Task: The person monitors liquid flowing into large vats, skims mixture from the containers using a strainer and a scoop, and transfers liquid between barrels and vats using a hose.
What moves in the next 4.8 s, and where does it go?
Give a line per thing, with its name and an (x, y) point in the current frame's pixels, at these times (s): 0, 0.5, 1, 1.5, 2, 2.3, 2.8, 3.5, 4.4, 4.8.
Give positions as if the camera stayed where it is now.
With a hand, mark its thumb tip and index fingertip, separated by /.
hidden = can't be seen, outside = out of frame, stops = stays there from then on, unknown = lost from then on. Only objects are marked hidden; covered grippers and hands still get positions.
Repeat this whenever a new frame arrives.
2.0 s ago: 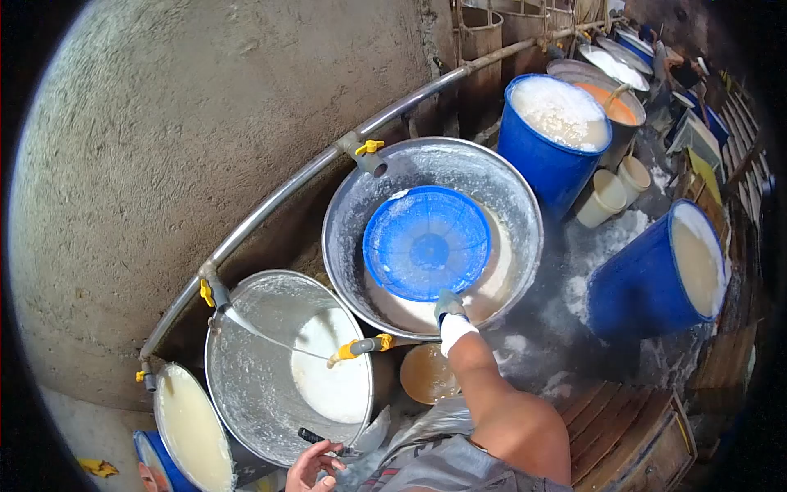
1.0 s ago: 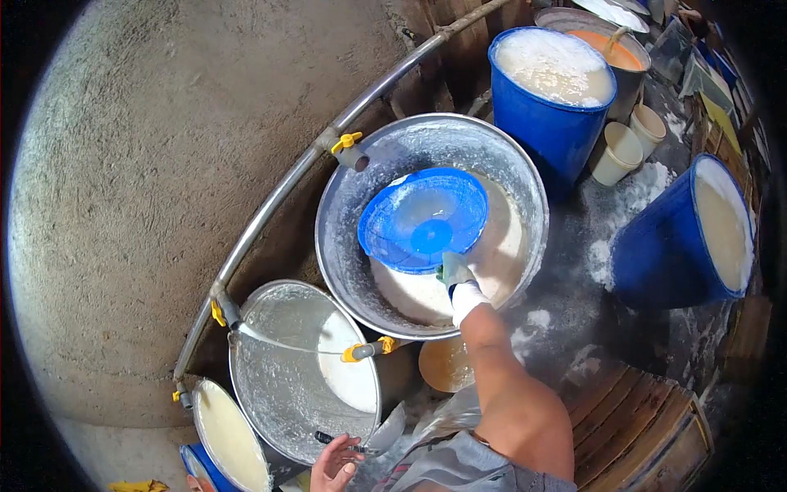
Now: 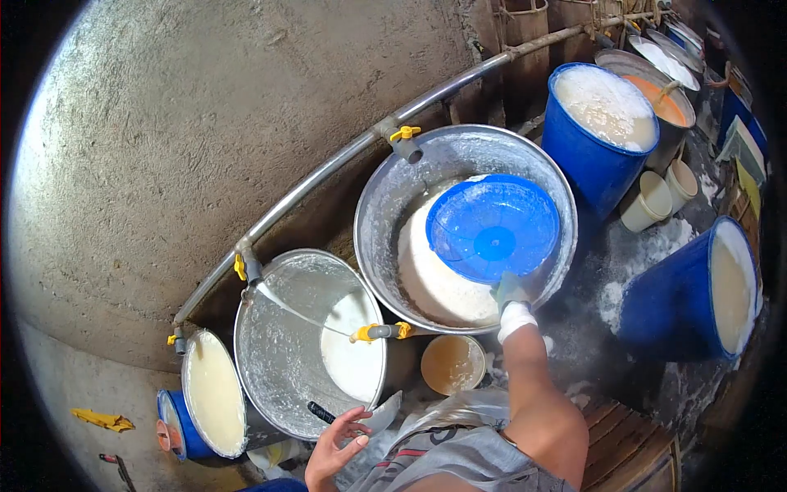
left hand: (368, 441)/(361, 410) (368, 439)/(360, 408) (356, 453)/(351, 424) (308, 479)/(309, 456) (289, 424)/(288, 420) (299, 414)/(299, 413) (299, 414)/(300, 418) stops
right hand: (504, 272)/(500, 274) (504, 278)/(500, 276) (495, 284)/(500, 279) (440, 370)/(449, 360) (477, 446)/(490, 435) outside outside outside outside outside

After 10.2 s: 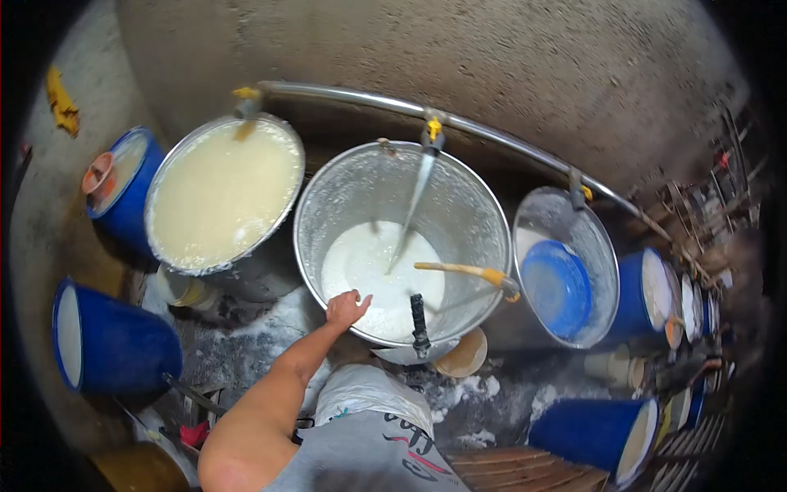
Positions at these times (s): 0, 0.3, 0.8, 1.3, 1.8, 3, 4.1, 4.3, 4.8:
left hand: (371, 298)/(357, 301) (372, 299)/(357, 301) (372, 298)/(358, 303) (373, 299)/(358, 303) (371, 298)/(357, 300) (373, 299)/(357, 303) (310, 324)/(299, 330) (304, 330)/(294, 335) (303, 330)/(292, 335)

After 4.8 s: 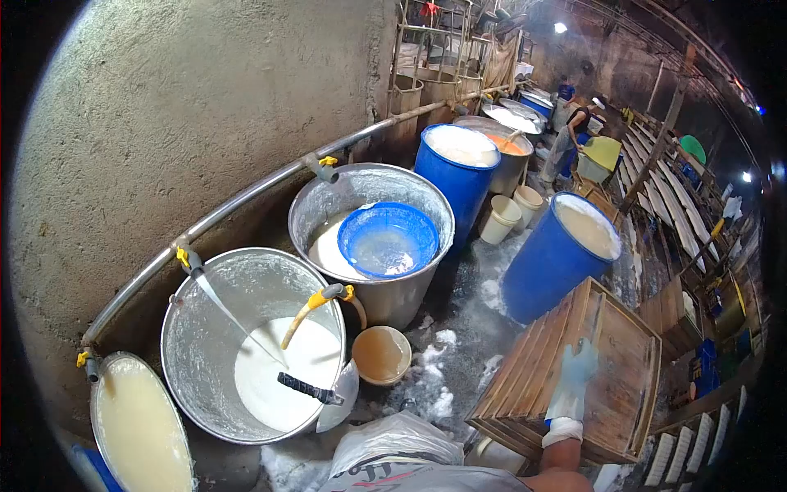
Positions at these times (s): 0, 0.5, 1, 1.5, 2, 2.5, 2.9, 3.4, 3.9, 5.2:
left hand: (269, 469)/(271, 479) (271, 470)/(272, 479) (273, 472)/(274, 480) (274, 472)/(275, 481) (274, 474)/(276, 483) (276, 476)/(277, 484) (278, 477)/(279, 484) (253, 457)/(258, 460) (241, 414)/(247, 413) (267, 403)/(270, 411)

